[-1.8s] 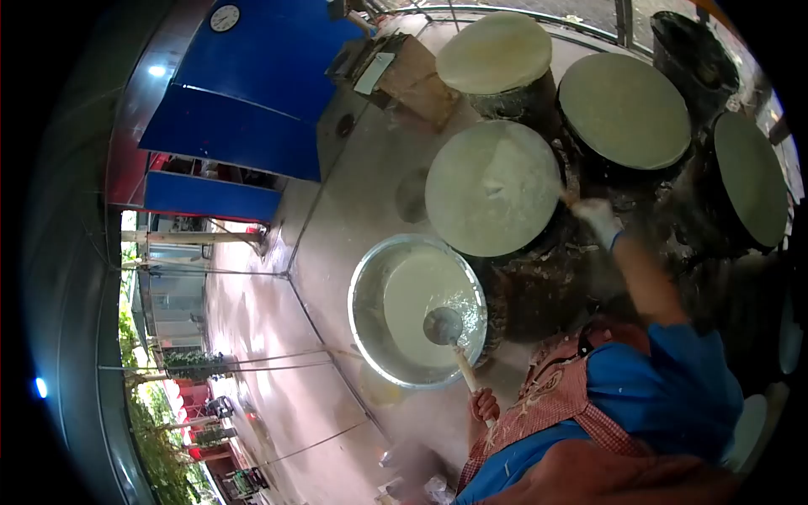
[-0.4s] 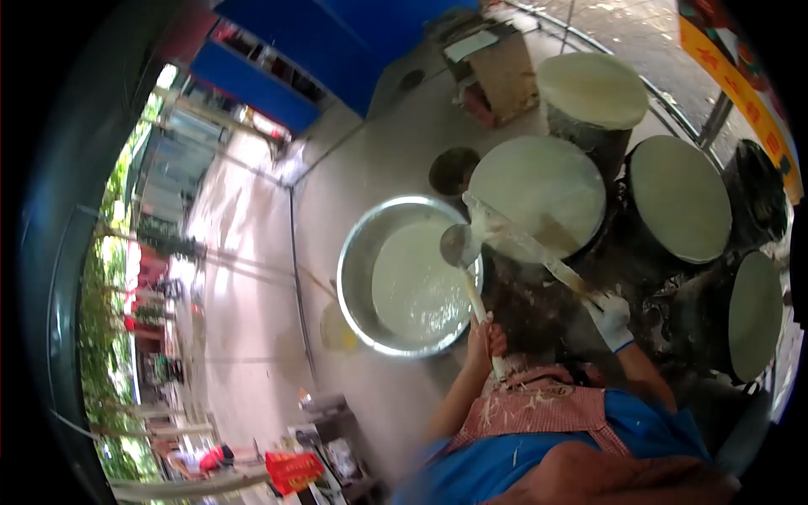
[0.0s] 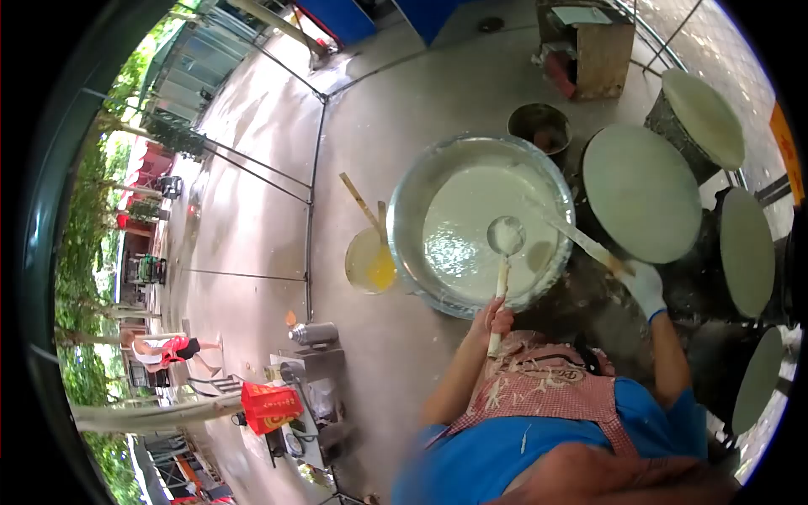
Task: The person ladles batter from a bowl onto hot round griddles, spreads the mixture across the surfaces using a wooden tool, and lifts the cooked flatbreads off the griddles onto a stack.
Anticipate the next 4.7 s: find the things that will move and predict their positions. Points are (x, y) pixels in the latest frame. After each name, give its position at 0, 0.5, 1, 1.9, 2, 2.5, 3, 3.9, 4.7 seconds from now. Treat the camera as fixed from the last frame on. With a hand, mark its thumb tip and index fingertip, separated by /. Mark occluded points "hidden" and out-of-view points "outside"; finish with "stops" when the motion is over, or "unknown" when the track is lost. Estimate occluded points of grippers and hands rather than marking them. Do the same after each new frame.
metal ladle with wooden handle: (502, 271) (469, 276) (423, 237) (634, 335) (670, 373) (727, 481) (727, 480) (739, 425) (736, 426)
long flat wooden spreader: (581, 239) (516, 267) (550, 228) (649, 371) (664, 401) outside (701, 499) (707, 487) (709, 476)
left hand: (500, 297)/(501, 309) (473, 294)/(471, 296) (410, 271)/(429, 288) (619, 340)/(611, 352) (670, 370)/(667, 379) (721, 477)/(725, 474) (726, 469)/(730, 475) (736, 411)/(740, 414) (730, 418)/(737, 419)
right hand: (617, 272)/(623, 265) (558, 285)/(570, 280) (605, 281)/(616, 264) (648, 413)/(650, 404) (653, 442)/(653, 437) outside (686, 500)/(684, 501) (698, 486)/(695, 488) (687, 493)/(686, 490)

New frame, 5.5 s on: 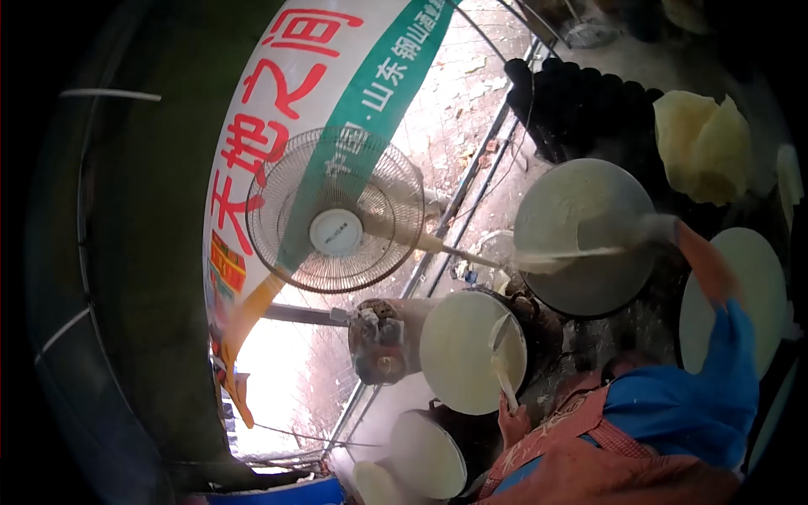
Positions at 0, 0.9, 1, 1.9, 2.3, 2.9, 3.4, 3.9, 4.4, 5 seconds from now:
metal ladle with wooden handle: (501, 366) (497, 400) (494, 402) (473, 437) (486, 433) (521, 407) (521, 423) (510, 437) (517, 376) (526, 395)
long flat wooden spreader: (581, 254) (595, 283) (643, 294) (626, 316) (649, 308) (652, 319) (611, 263) (658, 283) (675, 263) (619, 355)
left hand: (522, 407)/(505, 391) (518, 439)/(502, 423) (509, 443)/(496, 425) (476, 475)/(482, 465) (483, 471)/(491, 468) (510, 448)/(506, 456) (510, 455)/(504, 465) (506, 476)/(499, 485) (512, 405)/(506, 416) (532, 424)/(536, 430)
right hand: (637, 247)/(632, 244) (649, 262)/(648, 261) (674, 291)/(673, 289) (641, 358)/(646, 352) (654, 335)/(658, 334) (660, 367)/(663, 364) (644, 309)/(649, 299) (690, 317)/(689, 309) (709, 307)/(712, 305) (662, 430)/(670, 425)

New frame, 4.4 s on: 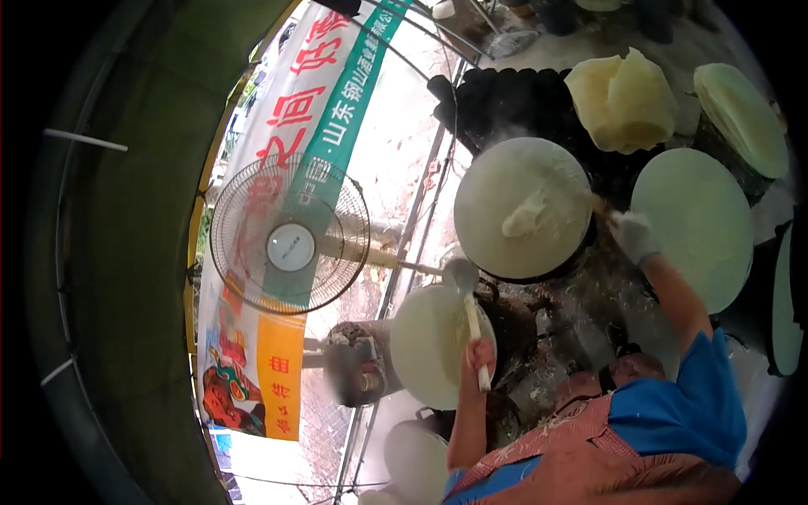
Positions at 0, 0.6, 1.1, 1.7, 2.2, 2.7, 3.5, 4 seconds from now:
metal ladle with wooden handle: (471, 313) (479, 321) (511, 395) (625, 443) (569, 474) (588, 493) outside outside
long flat wooden spreader: (568, 202) (537, 271) (604, 333) (731, 374) hidden hidden hidden (484, 479)
left hand: (474, 337)/(472, 348) (491, 343)/(498, 349) (510, 417)/(515, 437) (609, 461)/(601, 477) (559, 496)/outside outside/(597, 504) outside outside
right hand: (610, 223)/(612, 221) (602, 319)/(607, 313) (650, 386)/(661, 371) (722, 445)/(730, 432) (674, 376)/(678, 377) (652, 320)/(652, 317) (658, 345)/(655, 336) (540, 468)/(537, 458)

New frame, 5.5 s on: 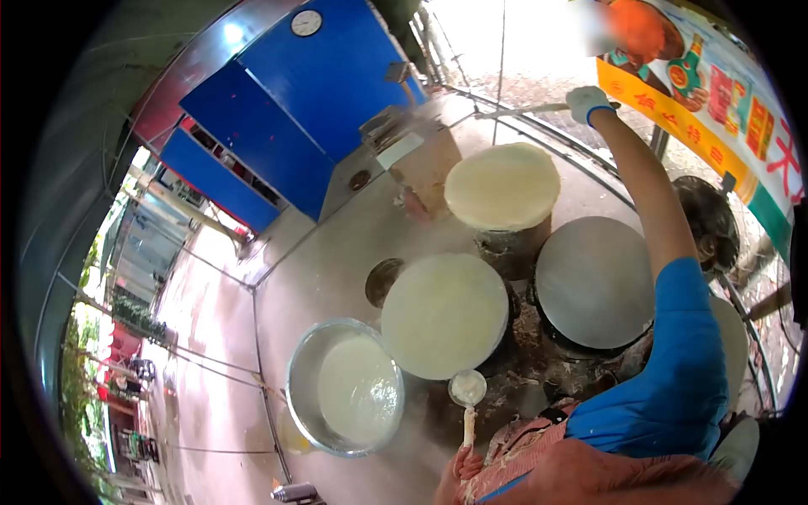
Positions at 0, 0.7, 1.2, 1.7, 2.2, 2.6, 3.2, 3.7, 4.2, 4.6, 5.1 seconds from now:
metal ladle with wooden handle: (468, 419) (466, 414) (419, 424) (353, 431) (335, 428) (191, 422) (272, 412) (531, 390) (599, 255) (581, 203) (515, 319)
long flat wooden spreader: (533, 110) (559, 161) (458, 204) (352, 412) (364, 417) (252, 376) (336, 407) (603, 402) (659, 305) (651, 281) (636, 294)
left hand: (471, 442)/(472, 454) (466, 434)/(475, 430) (428, 447)/(436, 440) (357, 435)/(357, 439) (338, 434)/(340, 439) (205, 442)/(208, 445) (287, 449)/(289, 443) (515, 403)/(523, 406) (588, 282)/(590, 257) (572, 249)/(571, 217) (488, 369)/(493, 343)
right hand: (577, 104)/(576, 102) (548, 190)/(545, 195) (506, 232)/(513, 222) (365, 397)/(370, 387) (389, 425)/(399, 416) (288, 389)/(287, 373) (395, 444)/(404, 431) (625, 464)/(634, 460) (665, 362)/(666, 355) (646, 323)/(642, 318) (640, 337)/(644, 334)

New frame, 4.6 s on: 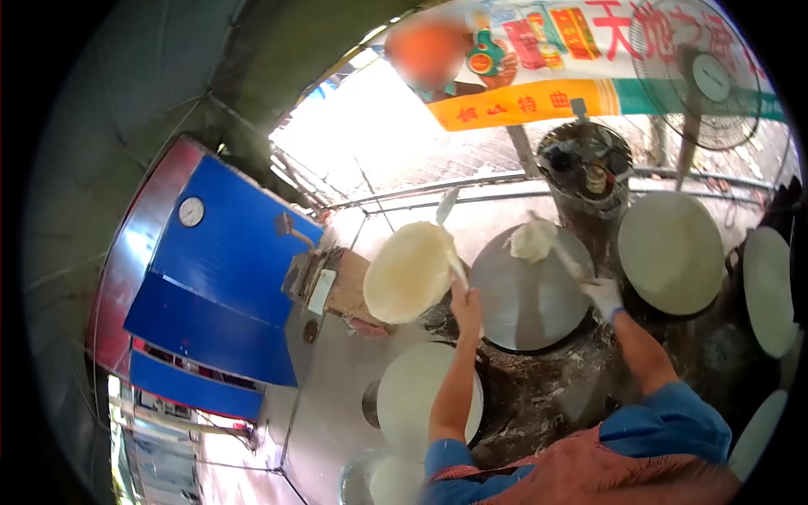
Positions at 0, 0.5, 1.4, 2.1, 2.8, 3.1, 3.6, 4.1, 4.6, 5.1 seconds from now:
metal ladle with wooden handle: (452, 252) (480, 368) (499, 382) (496, 418) (500, 433) (505, 436) (492, 456) (455, 477) (453, 498) (490, 461)
long flat wooden spreader: (562, 252) (549, 278) (525, 270) (522, 265) (518, 270) (550, 299) (583, 301) (531, 363) (588, 335) (575, 311)
left hand: (471, 291)/(452, 269) (488, 419)/(476, 398) (520, 421)/(500, 404) (523, 451)/(500, 445) (526, 460)/(511, 455) (530, 464)/(515, 461) (515, 490)/(496, 480) outside/(462, 499) outside (492, 500)/outside
right hand: (583, 285)/(579, 284) (580, 304)/(584, 297) (572, 278)/(575, 281) (568, 255)/(571, 259) (567, 251)/(570, 252) (597, 254)/(602, 253) (632, 272)/(634, 271) (574, 398)/(577, 391) (605, 360)/(606, 360) (590, 340)/(594, 338)

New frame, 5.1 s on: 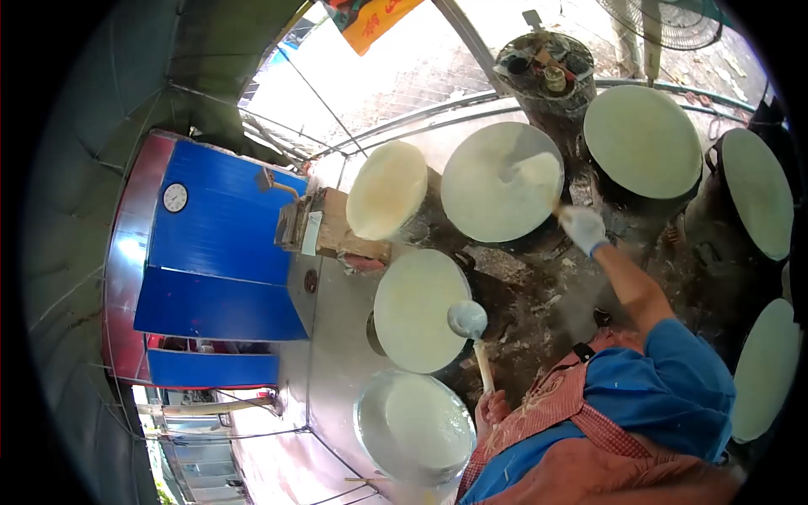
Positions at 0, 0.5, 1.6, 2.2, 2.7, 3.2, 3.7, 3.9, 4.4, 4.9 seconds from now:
metal ladle with wooden handle: (480, 352) (507, 320) (473, 321) (483, 221) (493, 270) (587, 293) (599, 286) (588, 300) (571, 359) (547, 372)
long flat wooden spreader: (543, 192) (561, 183) (537, 152) (546, 192) (518, 227) (723, 194) (662, 227) (642, 216) (627, 182) (539, 70)
thin round flatbread: (641, 141) (641, 141) (641, 141) (641, 141) (641, 141) (641, 141) (641, 141) (639, 142) (635, 138) (598, 71)
left hand: (488, 396)/(490, 409) (514, 354)/(512, 368) (481, 346)/(477, 359) (499, 233)/(493, 238) (494, 292)/(502, 279) (585, 319)/(579, 333) (595, 312)/(595, 324) (588, 327)/(587, 344) (575, 381)/(582, 370) (557, 395)/(563, 381)
right hand: (562, 219)/(567, 218) (594, 213)/(596, 207) (560, 169)/(565, 169) (592, 223)/(598, 223) (585, 270)/(586, 257) (736, 256)/(738, 255) (712, 274)/(717, 254) (696, 205)/(691, 189) (672, 130)/(672, 129) (597, 25)/(592, 21)

